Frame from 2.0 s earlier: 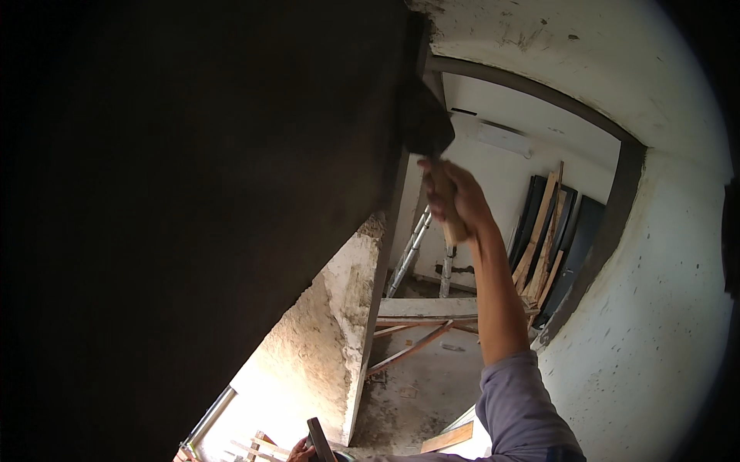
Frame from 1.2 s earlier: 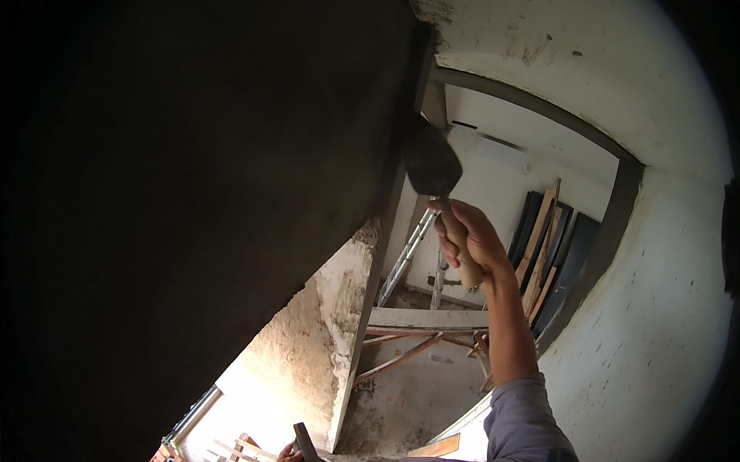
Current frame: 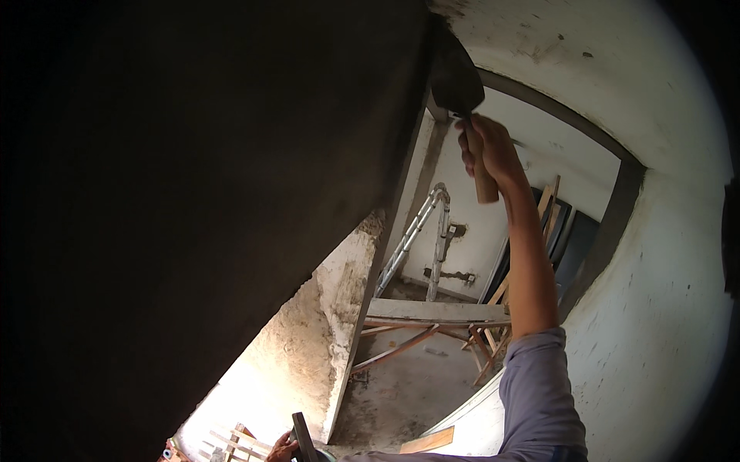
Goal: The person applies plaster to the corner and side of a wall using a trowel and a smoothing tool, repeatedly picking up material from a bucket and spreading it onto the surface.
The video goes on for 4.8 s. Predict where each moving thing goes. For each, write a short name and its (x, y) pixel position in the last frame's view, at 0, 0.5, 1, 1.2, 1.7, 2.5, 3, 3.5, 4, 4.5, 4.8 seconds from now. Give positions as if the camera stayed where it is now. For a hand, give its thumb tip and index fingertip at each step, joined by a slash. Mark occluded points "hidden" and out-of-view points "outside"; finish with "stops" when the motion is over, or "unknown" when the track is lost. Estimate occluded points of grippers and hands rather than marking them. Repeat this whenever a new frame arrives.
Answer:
pointed trowel with wooden handle: (462, 106) (439, 189) (426, 356) (417, 365) (467, 337) (461, 266) (446, 108) (440, 170) (445, 119) (458, 169) (458, 100)
rectangular plastering float: hidden hidden (358, 360) (375, 353) (362, 330) (357, 340) (323, 375) (323, 383) (320, 392) (314, 398) (304, 401)
right hand: (476, 115)/(460, 130) (449, 203)/(441, 221) (458, 358)/(436, 380) (452, 363)/(434, 385) (482, 379)/(486, 367) (463, 312)/(468, 288) (447, 121)/(433, 131) (444, 180)/(438, 200) (439, 126)/(434, 145) (471, 189)/(451, 199) (482, 107)/(461, 117)

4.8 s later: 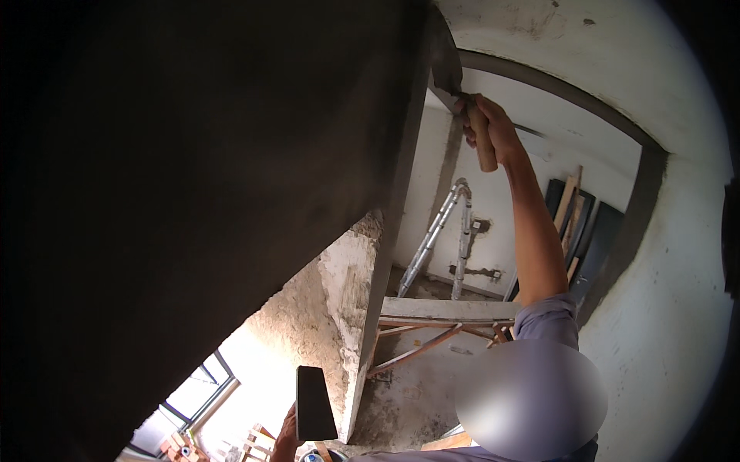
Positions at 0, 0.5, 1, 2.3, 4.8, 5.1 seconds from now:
pointed trowel with wooden handle: (452, 88) (428, 152) (444, 93) (461, 57) (458, 56) (448, 68)
rectangular plastering float: (313, 404) (303, 427) (294, 414) (293, 421) hidden (294, 425)
left hand: (314, 419)/(313, 405) (296, 431)/(296, 421) (287, 418)/(290, 409) (285, 419)/(289, 410) unknown
right hand: (479, 93)/(459, 106) (451, 168)/(435, 176) (444, 104)/(445, 119) (473, 63)/(478, 83) (465, 65)/(470, 84) (451, 72)/(454, 92)

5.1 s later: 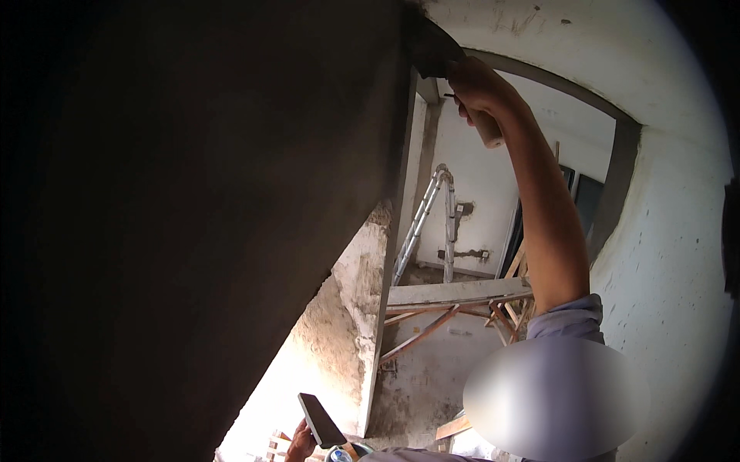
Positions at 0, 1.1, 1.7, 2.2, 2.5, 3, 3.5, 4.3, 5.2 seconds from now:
pointed trowel with wooden handle: (444, 66) (405, 341) (469, 344) (450, 279) (422, 211) (409, 221) (417, 200) (421, 203) (413, 193)
rectangular plastering float: (320, 422) (371, 349) (371, 322) (373, 345) (347, 370) (340, 380) (338, 384) (339, 396) (341, 404)
left hand: (312, 423)/(316, 416) (380, 370)/(378, 350) (391, 340)/(387, 326) (352, 356)/(364, 334) (334, 377)/(340, 362) (332, 388)/(334, 373) (328, 395)/(331, 379) (325, 399)/(333, 387) (337, 410)/(333, 398)
right hand: (447, 70)/(449, 88) (436, 341)/(428, 360) (483, 364)/(484, 351) (453, 316)/(456, 299) (431, 240)/(422, 244) (411, 253)/(409, 255) (422, 230)/(418, 236) (426, 233)/(424, 239) (434, 206)/(418, 208)

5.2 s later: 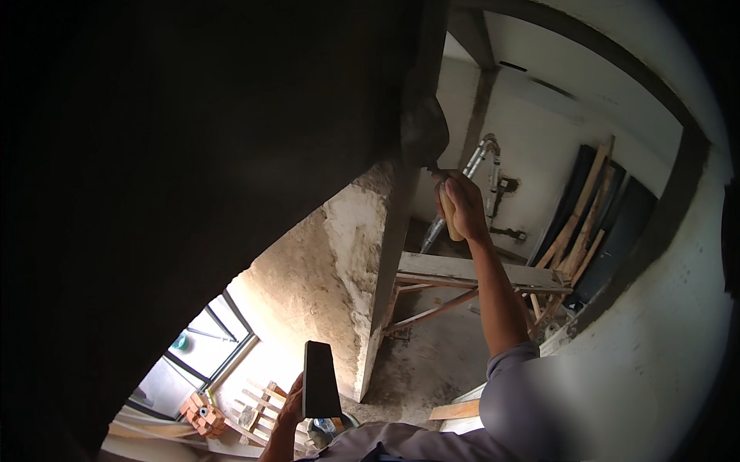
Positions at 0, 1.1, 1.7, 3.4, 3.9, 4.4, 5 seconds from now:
pointed trowel with wooden handle: (429, 159) (434, 129) (466, 143) (493, 104) (463, 133) (459, 95) (468, 66)
rectangular plastering float: (320, 380) (316, 387) (333, 379) hidden (318, 394) (307, 397) (305, 397)
right hand: (453, 179)/(435, 179) (463, 157)/(454, 156) (473, 176)/(481, 180) (500, 141)/(501, 129) (472, 154)/(480, 162) (463, 125)/(470, 121) (483, 103)/(485, 104)

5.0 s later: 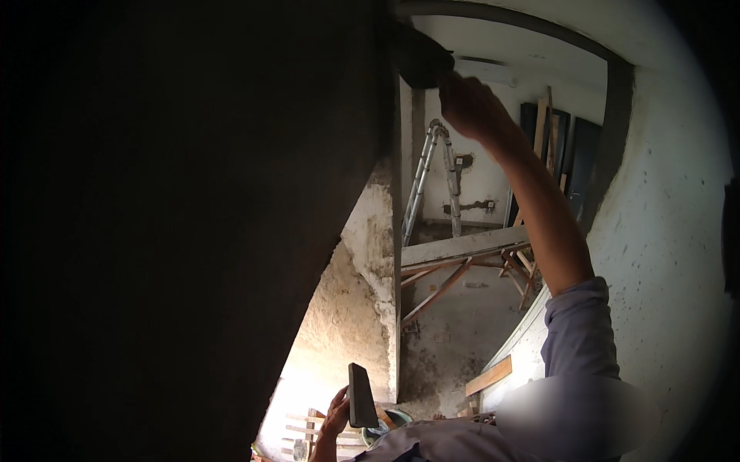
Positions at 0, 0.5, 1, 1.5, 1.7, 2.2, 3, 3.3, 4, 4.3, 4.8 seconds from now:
pointed trowel with wooden handle: (432, 72) (452, 227) (459, 289) (512, 273) (505, 293) (459, 136) (439, 59) (424, 21) (428, 18) (424, 13) (434, 105)
rectangular plastering float: (361, 396) (372, 381) (425, 291) (416, 254) (415, 255) (404, 296) (385, 354) (377, 355) (368, 367) (366, 373) (365, 379)
left hand: (352, 398)/(351, 387) (362, 387)/(369, 375) (421, 312)/(428, 286) (437, 275)/(434, 260) (432, 280)/(422, 260) (391, 304)/(399, 282) (372, 352)/(380, 344) (364, 353)/(373, 346) (359, 366)/(364, 359) (358, 369)/(363, 362) (360, 377)/(364, 367)
right hand: (449, 96)/(450, 97) (464, 244)/(469, 244) (481, 299)/(480, 313) (522, 300)/(528, 286) (517, 303)/(520, 290) (467, 170)/(469, 168) (439, 72)/(449, 80) (433, 32)/(442, 45) (436, 23)/(447, 39) (426, 19)/(439, 38) (444, 120)/(453, 123)

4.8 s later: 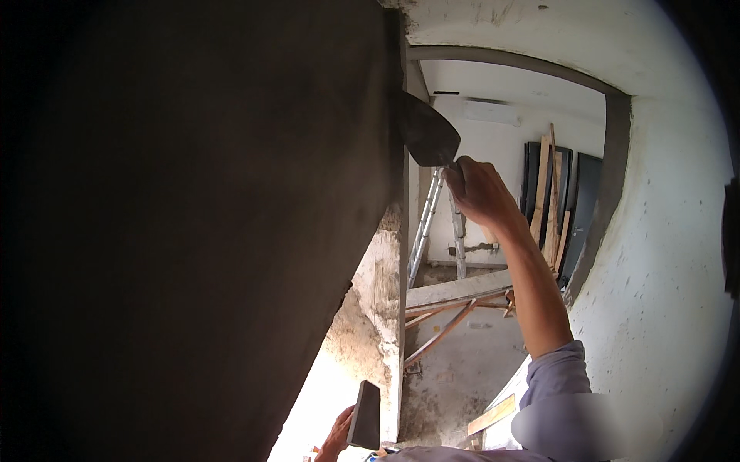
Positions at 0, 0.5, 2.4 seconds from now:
pointed trowel with wooden handle: (441, 152) (450, 83) outside
rectangular plastering float: (365, 416) (373, 424) (394, 450)
left hand: (361, 414)/(365, 405) (369, 421)/(372, 412) outside/(393, 445)
right hand: (449, 167)/(458, 170) (454, 92)/(463, 105) outside

